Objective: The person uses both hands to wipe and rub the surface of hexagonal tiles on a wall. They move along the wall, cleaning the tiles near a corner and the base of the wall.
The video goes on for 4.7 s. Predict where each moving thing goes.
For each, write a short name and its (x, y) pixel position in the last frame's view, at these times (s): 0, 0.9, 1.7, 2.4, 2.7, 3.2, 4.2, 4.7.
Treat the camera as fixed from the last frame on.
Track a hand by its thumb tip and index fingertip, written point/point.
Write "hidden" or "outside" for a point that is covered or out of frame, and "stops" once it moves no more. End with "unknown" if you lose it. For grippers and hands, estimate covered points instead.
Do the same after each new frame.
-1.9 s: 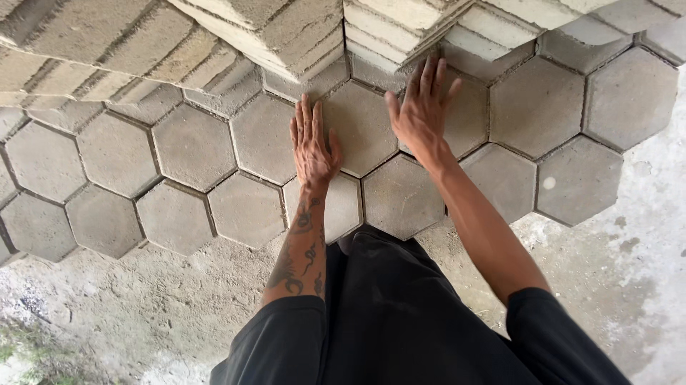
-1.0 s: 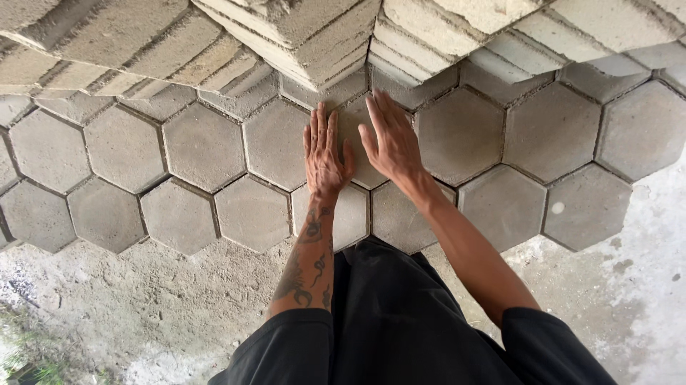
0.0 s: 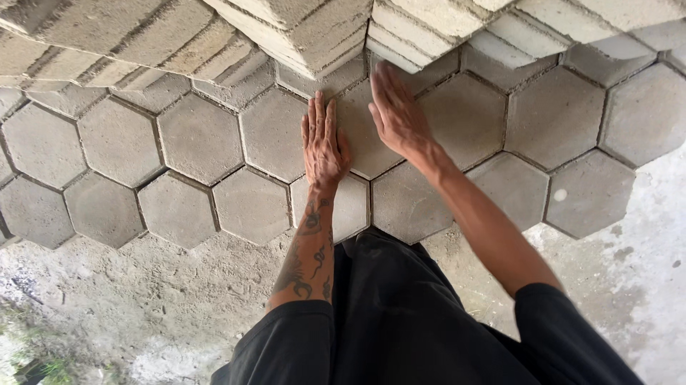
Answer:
left hand: (339, 129)/(332, 100) (342, 129)/(334, 101) (343, 128)/(335, 100) (344, 128)/(334, 98) (340, 129)/(332, 99) (305, 117)/(270, 94) (290, 204)/(286, 179) (253, 231)/(244, 204)
right hand: (372, 104)/(374, 70) (425, 96)/(433, 82) (435, 84)/(433, 89) (395, 108)/(394, 111) (400, 110)/(395, 100) (377, 128)/(375, 106) (376, 136)/(370, 115) (308, 209)/(314, 182)

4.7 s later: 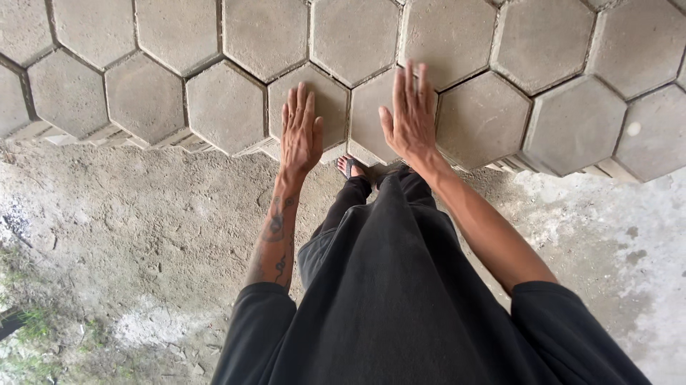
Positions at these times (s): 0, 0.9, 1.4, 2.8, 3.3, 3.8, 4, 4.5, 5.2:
left hand: (320, 121)/(312, 93) (293, 144)/(290, 124) (299, 138)/(294, 119) (534, 39)/(531, 11) (535, 42)/(535, 14) (593, 47)/(606, 14) (644, 28)/outside (685, 18)/outside outside
right hand: (382, 105)/(397, 68) (329, 163)/(316, 131) (354, 133)/(363, 97) (566, 38)/(612, 1) (599, 78)/(644, 35) (640, 92)/(685, 59) (670, 54)/outside outside outside

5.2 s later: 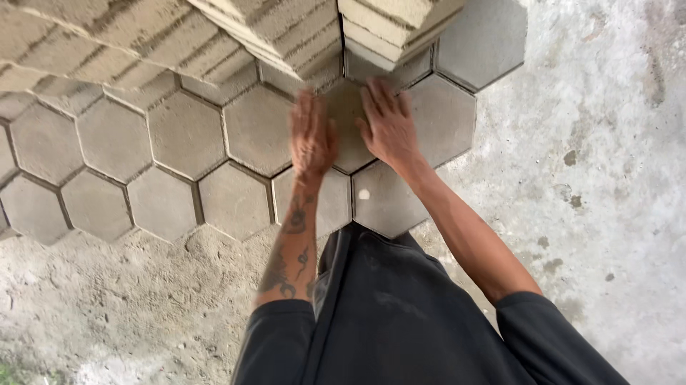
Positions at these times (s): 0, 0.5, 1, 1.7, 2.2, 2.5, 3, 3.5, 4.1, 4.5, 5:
left hand: (331, 118)/(324, 92) (335, 114)/(330, 91) (334, 112)/(329, 88) (335, 114)/(332, 90) (334, 122)/(329, 102) (391, 174)/(383, 150) (435, 174)/(405, 162) (462, 179)/(420, 179) (523, 49)/(493, 40) (504, 64)/(460, 77) (494, 65)/(456, 75)
right hand: (356, 117)/(363, 88) (407, 84)/(410, 72) (375, 99)/(375, 93) (396, 136)/(396, 104) (424, 150)/(452, 129) (404, 171)/(424, 138) (472, 171)/(462, 142) (499, 135)/(498, 94) (539, 6)/outside outside (498, 4)/(478, 7)

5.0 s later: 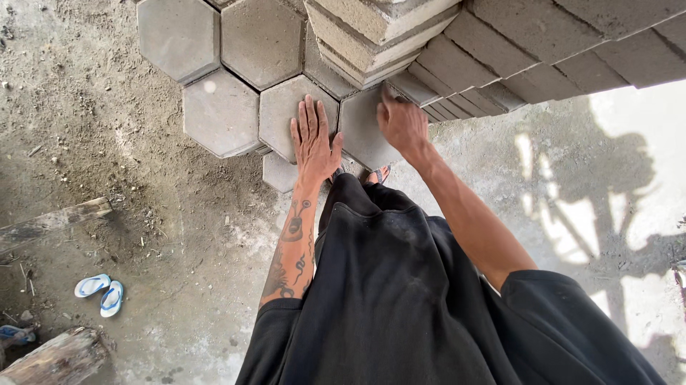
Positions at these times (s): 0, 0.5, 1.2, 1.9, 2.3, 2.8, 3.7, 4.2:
left hand: (343, 134)/(320, 103) (343, 132)/(321, 101) (392, 139)/(395, 112) (483, 132)/(496, 115) (492, 125)/(510, 89) (525, 120)/(531, 106) (366, 170)/(369, 171) (253, 163)/(256, 158)
right hand: (381, 109)/(379, 99) (405, 136)/(411, 108) (432, 136)/(441, 109) (501, 133)/(509, 131) (530, 152)/(530, 151) (550, 166)/(549, 173) (399, 137)/(402, 103) (300, 165)/(304, 132)

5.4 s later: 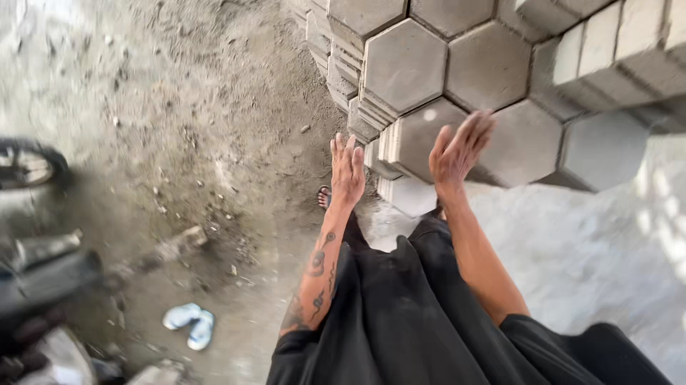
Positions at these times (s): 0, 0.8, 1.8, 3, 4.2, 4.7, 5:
left hand: (360, 153)/(354, 139) (415, 72)/(429, 60) (505, 61)/(525, 21) (422, 67)/(435, 56) outside outside outside
right hand: (446, 129)/(478, 111) (478, 87)/(510, 82) (517, 129)/(536, 151) (486, 69)/(521, 62) (436, 21)/(462, 9) outside (490, 11)/(517, 27)

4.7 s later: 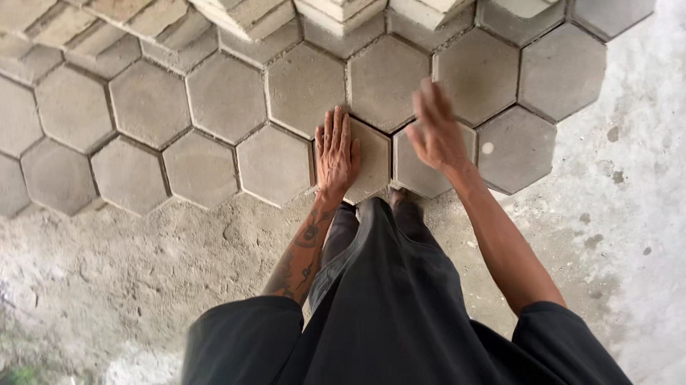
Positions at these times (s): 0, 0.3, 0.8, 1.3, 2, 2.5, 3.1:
left hand: (358, 141)/(347, 115) (355, 140)/(347, 116) (358, 141)/(350, 118) (358, 151)/(353, 128) (187, 159)/(178, 136) (180, 161)/(169, 139) (128, 183)/(115, 161)
right hand: (407, 123)/(414, 89) (463, 81)/(483, 56) (432, 96)/(440, 59) (388, 152)/(388, 129) (241, 138)/(227, 111) (216, 203)/(206, 180) (174, 196)/(172, 159)

